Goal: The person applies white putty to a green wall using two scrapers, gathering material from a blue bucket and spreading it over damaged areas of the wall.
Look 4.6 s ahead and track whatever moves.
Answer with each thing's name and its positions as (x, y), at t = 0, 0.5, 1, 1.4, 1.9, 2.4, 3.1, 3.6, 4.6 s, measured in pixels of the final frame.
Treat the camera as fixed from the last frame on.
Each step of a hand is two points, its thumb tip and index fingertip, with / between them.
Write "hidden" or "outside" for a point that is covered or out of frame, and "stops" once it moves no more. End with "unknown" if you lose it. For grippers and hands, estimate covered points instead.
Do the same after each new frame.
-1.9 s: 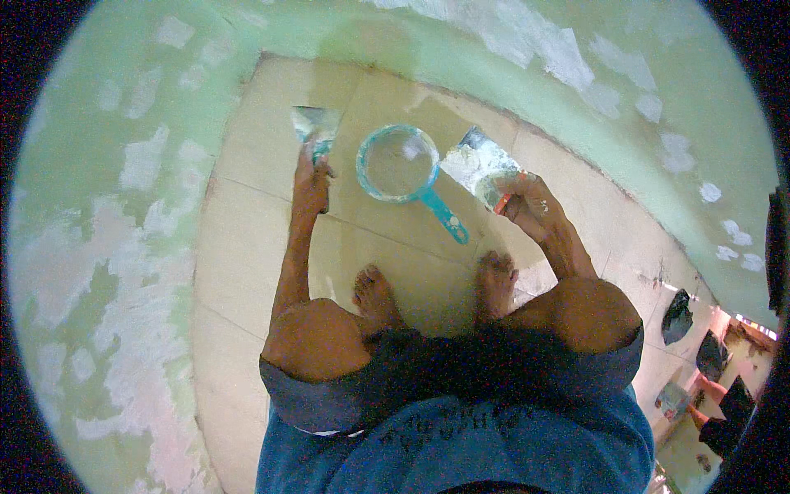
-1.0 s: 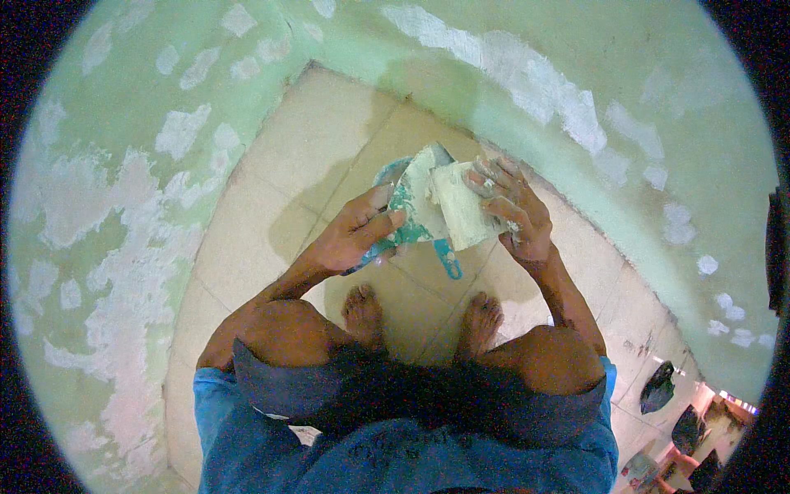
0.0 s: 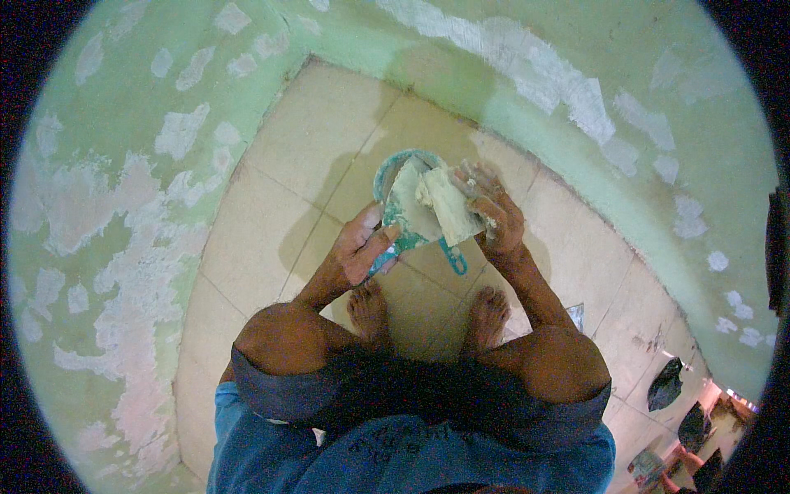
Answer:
putty knife with teal handle: (402, 224) (404, 224) (410, 214) (417, 227) (414, 220) (431, 236) (429, 231) (436, 230) (429, 239)
rectangular metal scraper with orange edge: (454, 204) (450, 201) (507, 179) (499, 176) (471, 201) (486, 200) (491, 205) (482, 202) (481, 228)
left hand: (396, 229)/(405, 220) (396, 227)/(401, 215) (394, 220)/(401, 215) (405, 229)/(412, 221) (399, 225)/(409, 217) (418, 235)/(429, 223) (420, 229)/(430, 221) (426, 218)/(433, 207) (418, 237)/(426, 221)
right hand: (465, 211)/(462, 193) (458, 215)/(459, 189) (499, 202)/(507, 187) (498, 201)/(505, 176) (491, 216)/(477, 196) (509, 207)/(499, 185) (495, 217)/(491, 202) (496, 220)/(473, 200) (492, 235)/(487, 226)

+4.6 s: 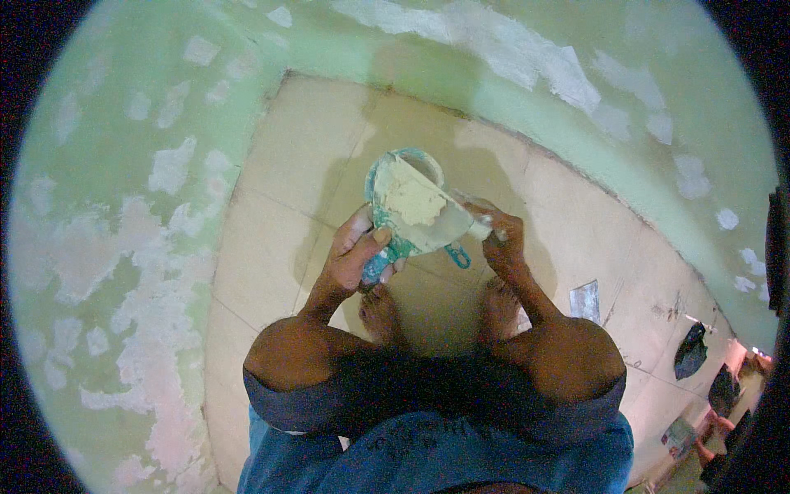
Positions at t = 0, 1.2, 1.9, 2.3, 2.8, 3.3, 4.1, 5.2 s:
putty knife with teal handle: (401, 227) (388, 218) (406, 226) (409, 215) (398, 202) (396, 207) (370, 189) (348, 187)
rectangular metal scraper with orange edge: (462, 207) (486, 167) (476, 208) (501, 163) (507, 185) (455, 168) (551, 221) (651, 224)
left hand: (387, 227)/(397, 209) (372, 221)/(383, 208) (388, 227)/(398, 207) (397, 218)/(405, 205) (391, 205)/(398, 195) (396, 204)/(401, 202) (358, 195)/(369, 194) (339, 195)/(347, 194)
right hand: (475, 212)/(468, 204) (495, 183)/(496, 159) (479, 196)/(455, 188) (501, 180)/(502, 165) (512, 202)/(517, 185) (482, 198)/(460, 173) (559, 232)/(558, 218) (648, 235)/(649, 228)

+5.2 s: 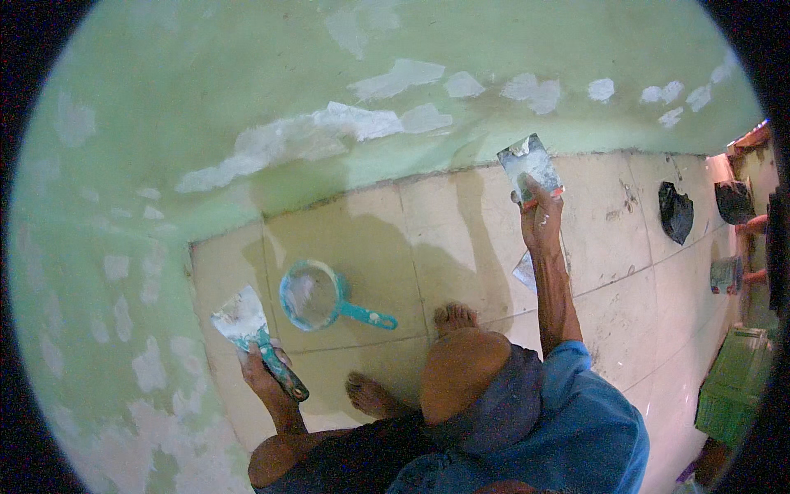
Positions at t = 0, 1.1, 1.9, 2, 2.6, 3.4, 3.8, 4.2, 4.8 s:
rectangular metal scraper with orange edge: (530, 169) (474, 106) (514, 97) (452, 102) (444, 127) (435, 118) (450, 115) (470, 119) (404, 129)
right hand: (533, 183)/(532, 173) (453, 129)/(481, 102) (485, 124)/(504, 91) (451, 129)/(468, 89) (453, 148)/(460, 116) (431, 144)/(450, 105) (448, 138)/(461, 104) (449, 143)/(470, 114) (419, 151)/(424, 112)

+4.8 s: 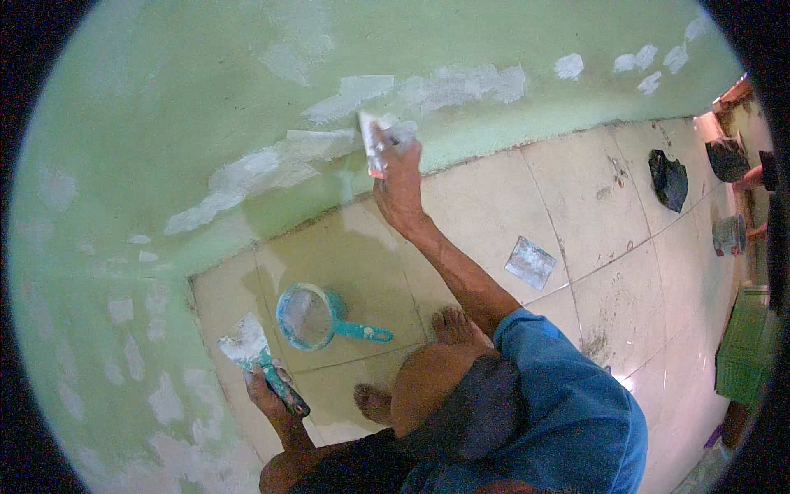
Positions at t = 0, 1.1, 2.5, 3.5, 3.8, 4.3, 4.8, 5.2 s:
putty knife with teal handle: (260, 359) (259, 359) (263, 357) (257, 360) (257, 361) (256, 362) (257, 362) (246, 373)
rectangular metal scraper with orange edge: (375, 144) (458, 101) (550, 95) (532, 89) (553, 113) (501, 154) (607, 130) (572, 100)
left hand: (255, 370)/(264, 367) (253, 368)/(263, 365) (256, 366)/(266, 363) (251, 367)/(260, 363) (250, 370)/(258, 365) (250, 368)/(257, 362) (249, 369)/(257, 364) (241, 377)/(247, 371)
right hand: (394, 164)/(392, 125) (462, 121)/(474, 97) (531, 112)/(551, 97) (524, 108)/(531, 101) (538, 124)/(537, 118) (499, 168)/(498, 160) (604, 141)/(602, 134) (561, 110)/(567, 106)

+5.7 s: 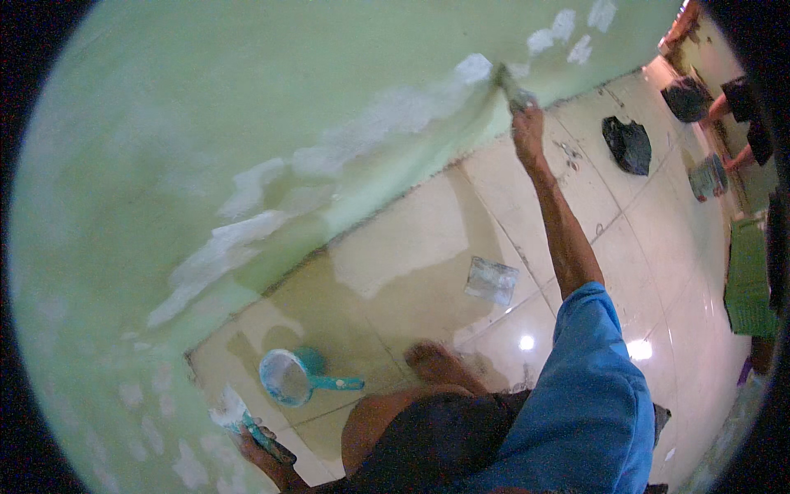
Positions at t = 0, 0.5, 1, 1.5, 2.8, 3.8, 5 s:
rectangular metal scraper with orange edge: (511, 89) (489, 98) (528, 71) (535, 69) (503, 59) (309, 143) (355, 264)
right hand: (512, 101)/(514, 97) (489, 112)/(502, 91) (519, 78)/(521, 78) (533, 82)/(530, 81) (480, 84)/(488, 63) (333, 153)/(305, 114) (365, 257)/(360, 254)

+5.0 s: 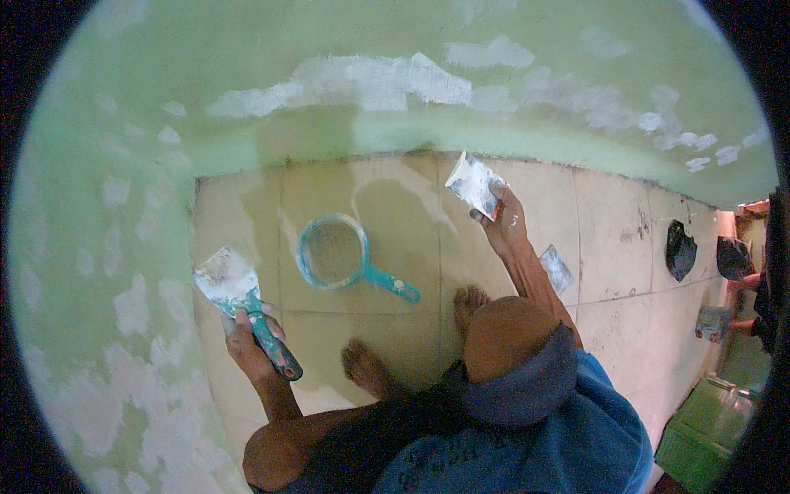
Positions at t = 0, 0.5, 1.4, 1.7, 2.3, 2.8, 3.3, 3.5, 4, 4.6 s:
rectangular metal scraper with orange edge: (475, 185) (452, 208) (520, 203) (510, 202) (481, 211) (490, 185) (439, 142) (447, 113) (449, 91) (508, 129)
right hand: (494, 186)/(484, 180) (479, 219)/(457, 214) (558, 196)/(517, 189) (519, 210)/(517, 200) (492, 235)/(490, 209) (509, 193)/(513, 175) (451, 155)/(463, 143) (456, 125)/(471, 117) (449, 103)/(472, 94) (504, 136)/(514, 121)

